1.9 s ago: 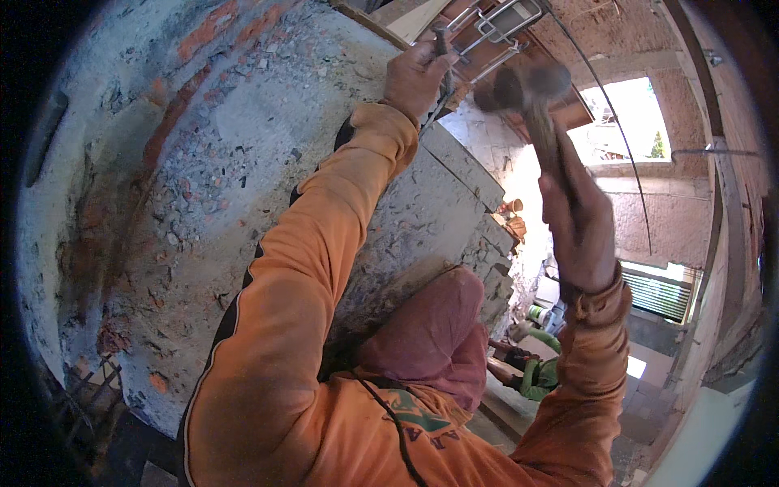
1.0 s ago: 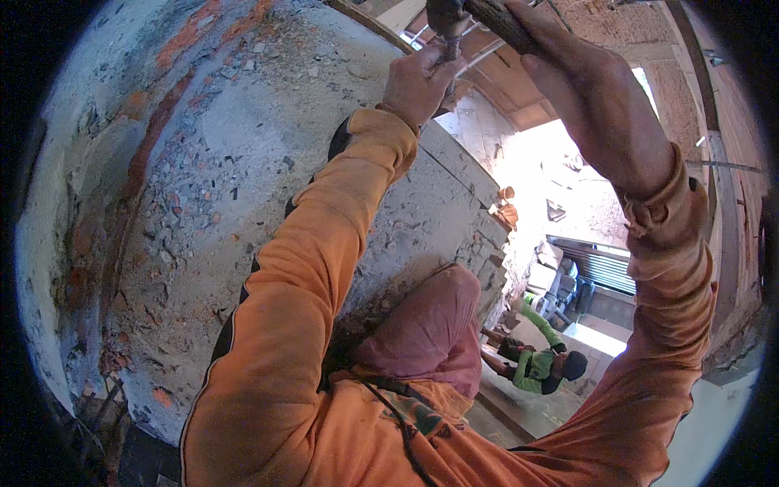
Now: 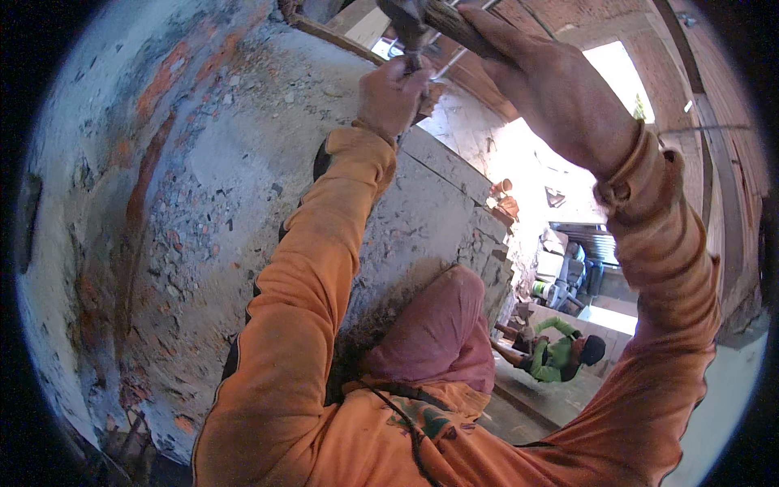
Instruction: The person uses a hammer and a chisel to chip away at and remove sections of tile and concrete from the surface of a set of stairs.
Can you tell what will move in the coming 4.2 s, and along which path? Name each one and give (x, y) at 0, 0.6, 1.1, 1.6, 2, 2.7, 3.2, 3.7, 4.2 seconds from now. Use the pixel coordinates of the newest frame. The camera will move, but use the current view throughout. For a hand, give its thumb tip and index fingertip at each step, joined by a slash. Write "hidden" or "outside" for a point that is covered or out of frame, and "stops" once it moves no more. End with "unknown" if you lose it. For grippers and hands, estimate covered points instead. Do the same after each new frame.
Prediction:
ball-peen hammer with wooden handle: (448, 22) (507, 28) (559, 224) (519, 324) (510, 338) (492, 325) (508, 296) (596, 290) (628, 292)
steel chisel: (413, 75) (413, 72) (415, 97) (406, 71) (404, 118) (397, 149) (395, 151) (392, 156) (410, 155)
left hand: (430, 71)/(422, 69) (431, 72)/(426, 67) (439, 96)/(436, 87) (388, 59)/(386, 53) (393, 107)/(389, 96) (402, 141)/(396, 130) (406, 153)/(396, 139) (406, 156)/(395, 141) (415, 165)/(405, 145)
right hand: (501, 57)/outside (530, 59)/outside (558, 258)/(568, 230) (517, 342)/(527, 324) (510, 357)/(518, 338) (493, 354)/(503, 324) (507, 338)/(521, 298) (571, 335)/(609, 288) (585, 320)/(634, 280)

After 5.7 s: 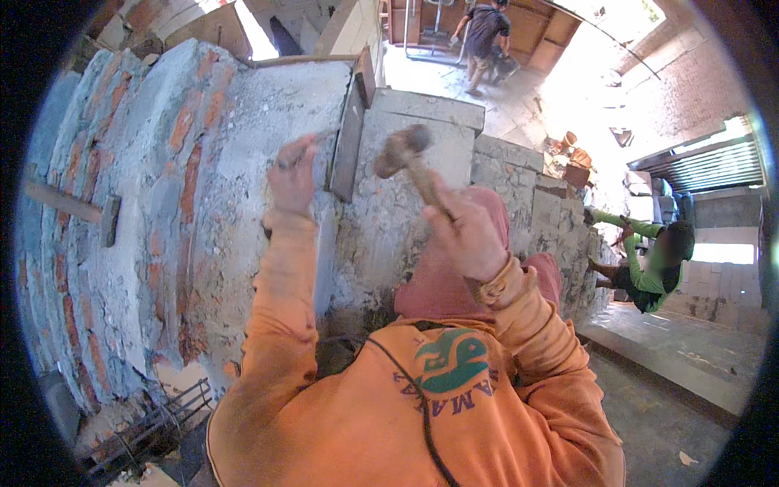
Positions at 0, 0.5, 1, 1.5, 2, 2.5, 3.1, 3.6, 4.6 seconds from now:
ball-peen hammer with wooden handle: (420, 177) (492, 224) (450, 233) (435, 205) (419, 203) (409, 216) (414, 212) (414, 216) (326, 16)
steel chisel: (304, 147) (242, 114) (396, 249) (396, 249) (396, 249) (396, 249) hidden hidden hidden
left hand: (314, 151)/(312, 143) (234, 124)/(233, 121) (353, 210)/(327, 202) (335, 183)/(318, 181) (330, 184)/(319, 189) (334, 181)/(326, 183) (365, 230)/(342, 206) (343, 179)/(326, 156) (345, 182)/(339, 168)
right hand: (433, 212)/(433, 173) (489, 246)/(492, 224) (454, 245)/(456, 219) (438, 216)/(435, 198) (419, 218)/(417, 202) (369, 204)/(370, 196) (408, 230)/(435, 199) (409, 211)/(429, 207) (354, 25)/(337, 7)

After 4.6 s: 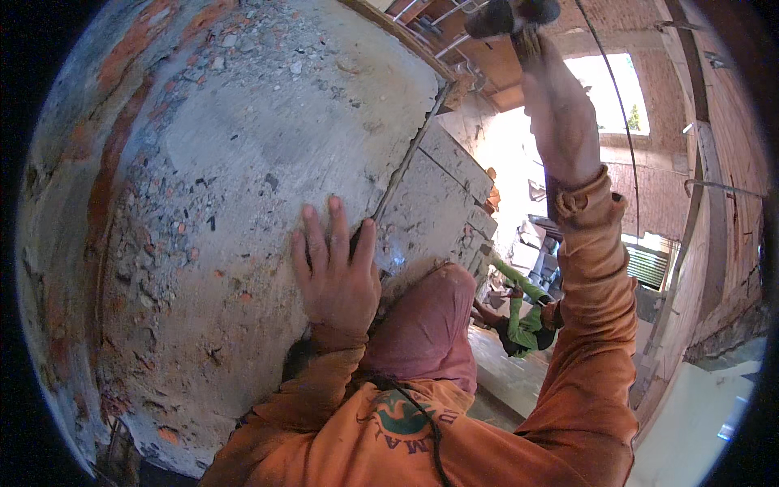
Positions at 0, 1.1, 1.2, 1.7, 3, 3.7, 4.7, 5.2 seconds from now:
ball-peen hammer with wooden handle: (526, 44) (527, 60) (533, 49) (519, 97) (498, 211) (414, 253) stops
dark grey tile: (403, 164) (403, 164) (403, 164) (403, 164) (403, 164) (394, 182) (487, 299) (531, 393)
left hand: (369, 249)/(365, 224) (377, 257)/(363, 242) (375, 258)/(364, 242) (376, 259)/(367, 252) (386, 263)/(359, 238) (357, 237)/(331, 222) (481, 346)/(469, 326) (411, 289)/(401, 247)
right hand: (529, 81)/(536, 41) (533, 86)/(527, 48) (539, 81)/(537, 47) (524, 112)/(518, 75) (490, 216)/(501, 192) (371, 255)/(400, 221) (478, 318)/(470, 304) (540, 409)/(535, 404)

